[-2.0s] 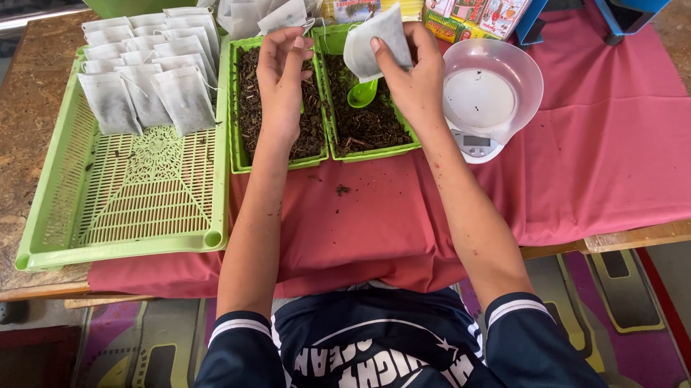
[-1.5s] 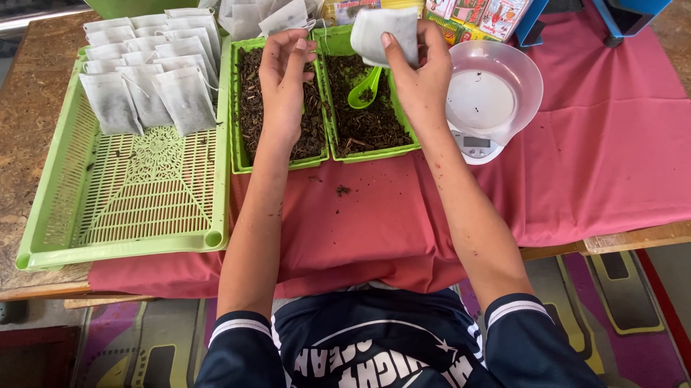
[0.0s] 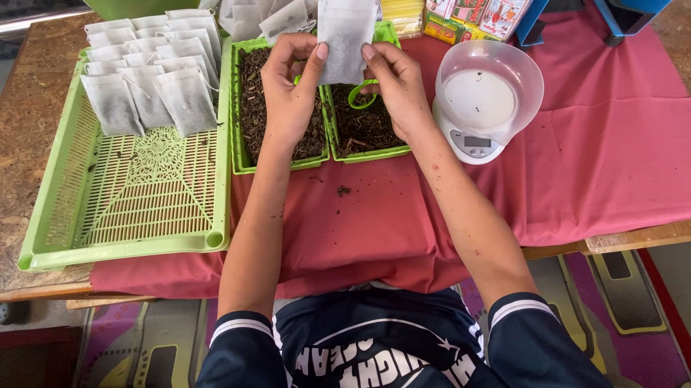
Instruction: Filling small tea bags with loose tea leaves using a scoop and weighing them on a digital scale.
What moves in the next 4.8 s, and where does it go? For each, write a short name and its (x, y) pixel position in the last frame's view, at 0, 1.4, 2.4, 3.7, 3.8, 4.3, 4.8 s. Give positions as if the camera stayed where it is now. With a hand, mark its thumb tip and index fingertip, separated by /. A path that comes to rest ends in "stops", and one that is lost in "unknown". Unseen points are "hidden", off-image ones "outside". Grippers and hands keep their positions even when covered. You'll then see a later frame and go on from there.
filled white tea bag: (345, 41) (340, 31) (322, 31) (324, 28) (326, 31) (311, 21) (315, 20)
left hand: (323, 48)/(324, 48) (340, 62)/(333, 46) (327, 64)/(327, 55) (330, 57)/(322, 38) (329, 60)/(323, 41) (319, 48)/(313, 37) (320, 48)/(314, 35)
right hand: (366, 50)/(360, 60) (347, 65)/(355, 72) outside (477, 150)/(500, 125) (476, 151)/(500, 126) (498, 146)/(506, 124) (498, 146)/(507, 121)

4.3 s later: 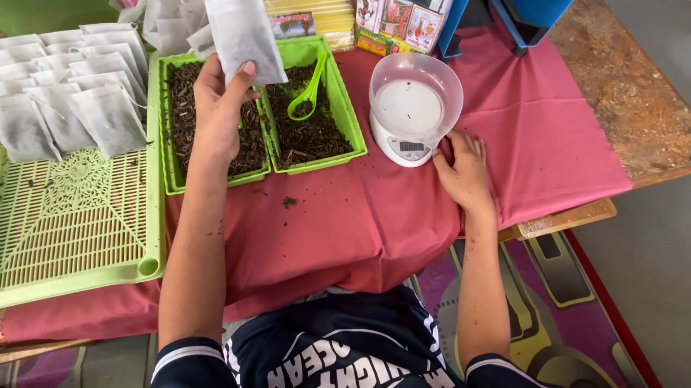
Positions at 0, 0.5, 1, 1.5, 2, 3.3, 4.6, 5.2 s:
filled white tea bag: (245, 40) (249, 39) (274, 41) (425, 67) (417, 66) (417, 66) (398, 12) (285, 67)
left hand: (255, 66)/(249, 55) (256, 66)/(250, 53) (280, 76)/(272, 58) (431, 60)/(433, 53) (394, 32)/(375, 30) (362, 33)/(354, 61) outside (268, 83)/(263, 60)
right hand: (436, 153)/(441, 132) (436, 153)/(442, 130) (479, 144)/(476, 120) (449, 59)/(442, 62) (485, 35)/(485, 49) (486, 68)/(472, 84) (420, 5)/outside (294, 57)/(291, 62)

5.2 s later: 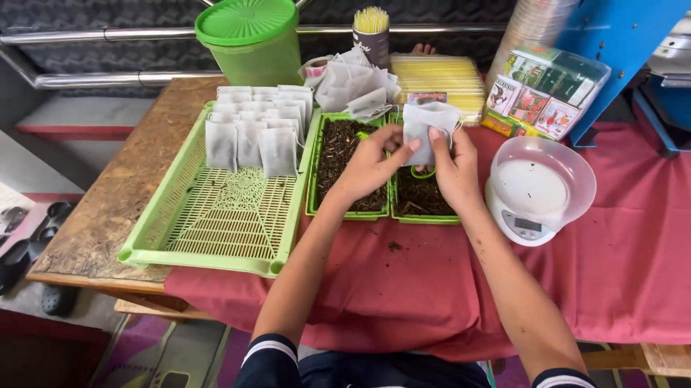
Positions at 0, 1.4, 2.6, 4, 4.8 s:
filled white tea bag: (429, 131) (410, 121) (414, 141) (416, 116) (414, 120)
left hand: (412, 141)/(410, 124) (404, 147)/(406, 160) (408, 150)/(398, 156) (397, 144)/(396, 153) (405, 148)/(392, 160)
right hand: (436, 125)/(430, 128) (419, 144)/(415, 157) (420, 146)/(431, 163) (415, 148)/(411, 147) (420, 144)/(416, 144)

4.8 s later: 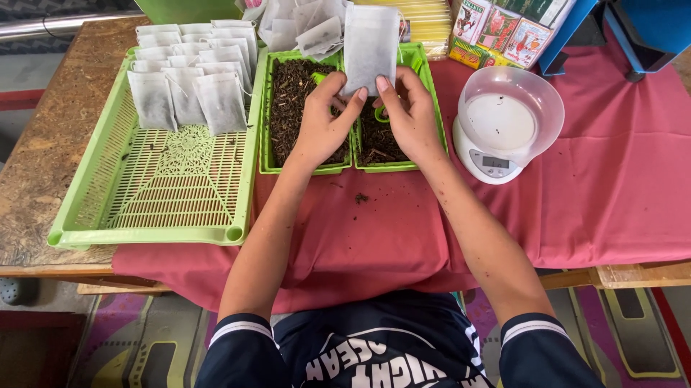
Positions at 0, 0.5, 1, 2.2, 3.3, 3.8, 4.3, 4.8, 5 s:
filled white tea bag: (370, 50) (364, 70) (369, 90) (354, 52) (331, 85) (329, 92) (314, 87) stops
left hand: (363, 87)/(350, 102) (363, 87)/(359, 90) (361, 87)/(366, 82) (353, 80)/(338, 60) (345, 97)/(341, 65) (353, 80)/(350, 100) (326, 75)/(337, 83) (328, 67)/(343, 80) (341, 73)/(339, 75)
right hand: (380, 81)/(377, 81) (376, 84)/(376, 89) (374, 86)/(371, 72) (372, 90)/(369, 84) (365, 97)/(358, 80) (374, 89)/(366, 77) (356, 109)/(345, 100) (348, 118)/(336, 107) (348, 118)/(336, 109)

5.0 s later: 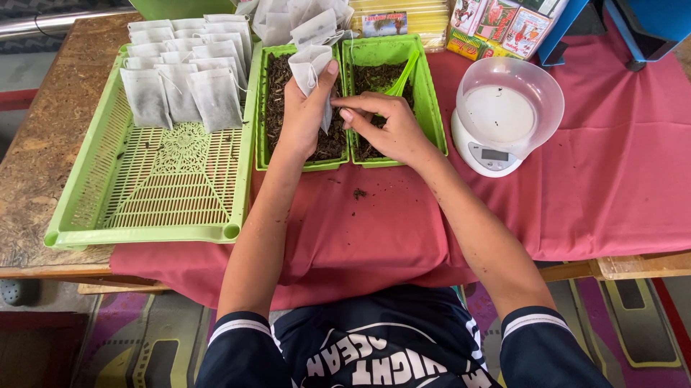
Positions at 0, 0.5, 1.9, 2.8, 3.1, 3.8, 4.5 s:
filled white tea bag: (313, 84) (320, 82) (365, 45) (368, 58) (371, 73) (184, 102) (163, 91)
left hand: (336, 66)/(334, 69) (334, 69)/(352, 73) (347, 79)/(348, 80) (354, 83)/(357, 83) (349, 97)/(349, 87) (188, 122)/(169, 119) (191, 109)/(143, 80)
right hand: (344, 113)/(332, 104) (341, 122)/(331, 102) (376, 75)/(377, 85) (373, 78)/(374, 82) (379, 78)/(378, 72) (188, 90)/(190, 89) (210, 68)/(204, 51)

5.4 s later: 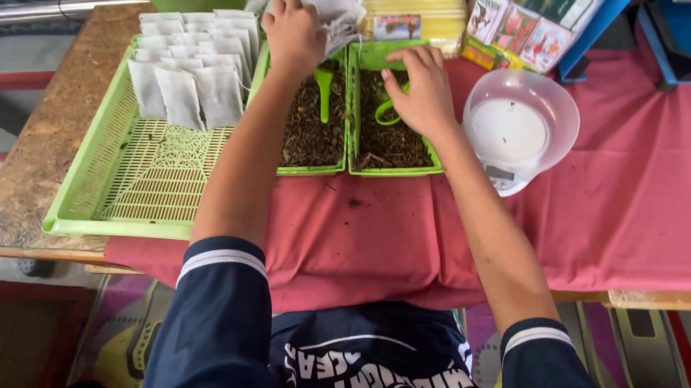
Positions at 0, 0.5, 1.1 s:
left hand: (327, 34)/(310, 26) outside (392, 28)/(388, 14)
right hand: (386, 77)/(389, 64) (388, 75)/(390, 64) (398, 59)/(401, 68)

